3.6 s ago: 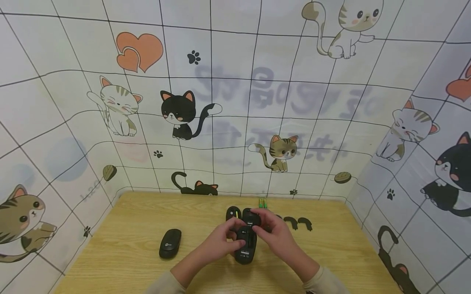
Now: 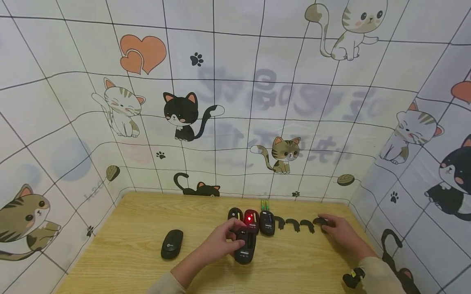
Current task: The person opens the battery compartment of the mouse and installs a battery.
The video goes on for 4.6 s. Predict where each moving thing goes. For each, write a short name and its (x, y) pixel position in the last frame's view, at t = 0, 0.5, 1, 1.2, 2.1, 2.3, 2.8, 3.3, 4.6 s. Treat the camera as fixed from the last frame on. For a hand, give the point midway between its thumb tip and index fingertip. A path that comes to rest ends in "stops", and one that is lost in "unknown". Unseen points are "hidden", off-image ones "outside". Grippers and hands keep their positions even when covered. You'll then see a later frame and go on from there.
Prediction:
right hand: (324, 222) (325, 223) (326, 224) (325, 222) (287, 204) (280, 202) (271, 203) (269, 204) (272, 198)

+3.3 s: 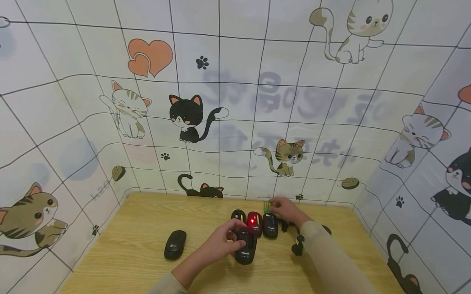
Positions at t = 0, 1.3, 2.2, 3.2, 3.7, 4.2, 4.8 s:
green battery: (270, 207) (274, 200) (271, 202) (263, 213) (256, 224) (252, 229) (252, 233)
right hand: (272, 206) (276, 200) (272, 202) (264, 211) (259, 219) (255, 224) (253, 227)

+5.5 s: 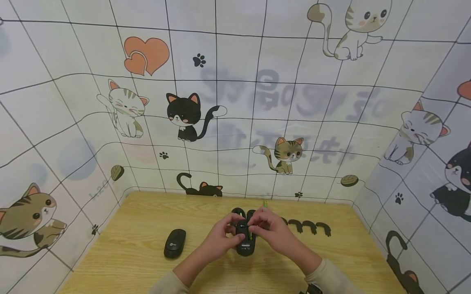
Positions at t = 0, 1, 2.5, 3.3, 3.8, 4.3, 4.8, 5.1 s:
black wireless mouse: (245, 238) (246, 236) (241, 234) (238, 228) (230, 227) (227, 221) (222, 218) (221, 217)
green battery: (250, 233) (251, 231) (246, 228) (242, 222) (234, 221) (231, 216) (225, 213) (225, 212)
left hand: (248, 228) (249, 227) (244, 224) (240, 226) (233, 225) (230, 222) (225, 219) (224, 218)
right hand: (252, 227) (253, 227) (247, 229) (243, 227) (235, 226) (231, 222) (226, 219) (225, 217)

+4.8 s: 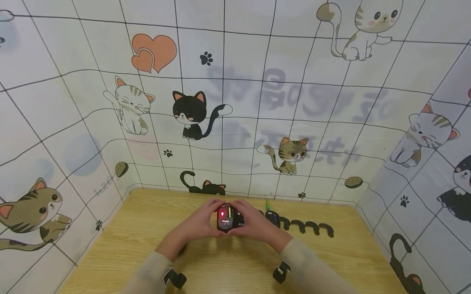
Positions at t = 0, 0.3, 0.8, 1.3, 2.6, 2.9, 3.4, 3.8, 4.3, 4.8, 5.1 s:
left hand: (228, 218) (227, 217) (227, 217) (227, 219) (226, 223) (227, 224) (224, 222) (219, 219) (205, 223) (192, 225) (188, 227)
right hand: (229, 218) (229, 216) (228, 218) (228, 219) (227, 225) (226, 224) (226, 222) (220, 222) (210, 229) (201, 237) (197, 239)

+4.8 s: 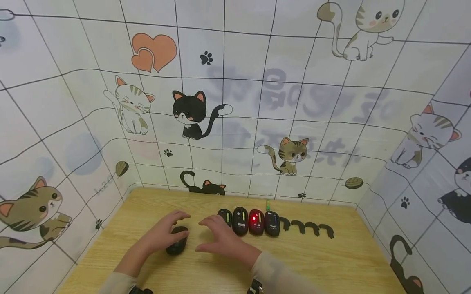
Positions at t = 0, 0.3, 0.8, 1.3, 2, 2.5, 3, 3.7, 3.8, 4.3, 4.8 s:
black wireless mouse: (177, 241) (177, 241) (177, 240) (177, 240) (177, 240) (182, 237) (191, 231) (214, 227) (216, 227) (227, 227) (239, 229)
left hand: (192, 225) (188, 227) (181, 230) (179, 238) (179, 242) (184, 240) (193, 232) (215, 228) (217, 228) (228, 229) (238, 231)
right hand: (200, 236) (196, 239) (188, 240) (183, 239) (180, 243) (184, 240) (193, 233) (216, 227) (219, 227) (230, 228) (240, 230)

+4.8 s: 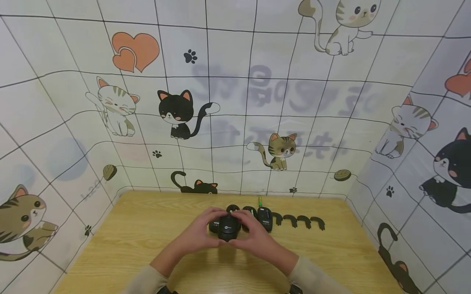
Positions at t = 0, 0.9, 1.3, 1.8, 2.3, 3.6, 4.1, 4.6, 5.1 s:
black wireless mouse: (229, 227) (235, 226) (237, 225) (238, 225) (239, 223) (238, 231) (238, 234) stops
left hand: (230, 229) (238, 227) stops
right hand: (231, 227) (240, 227) (242, 224) (243, 224) (241, 224) (243, 224) (242, 225) (242, 225) (244, 220)

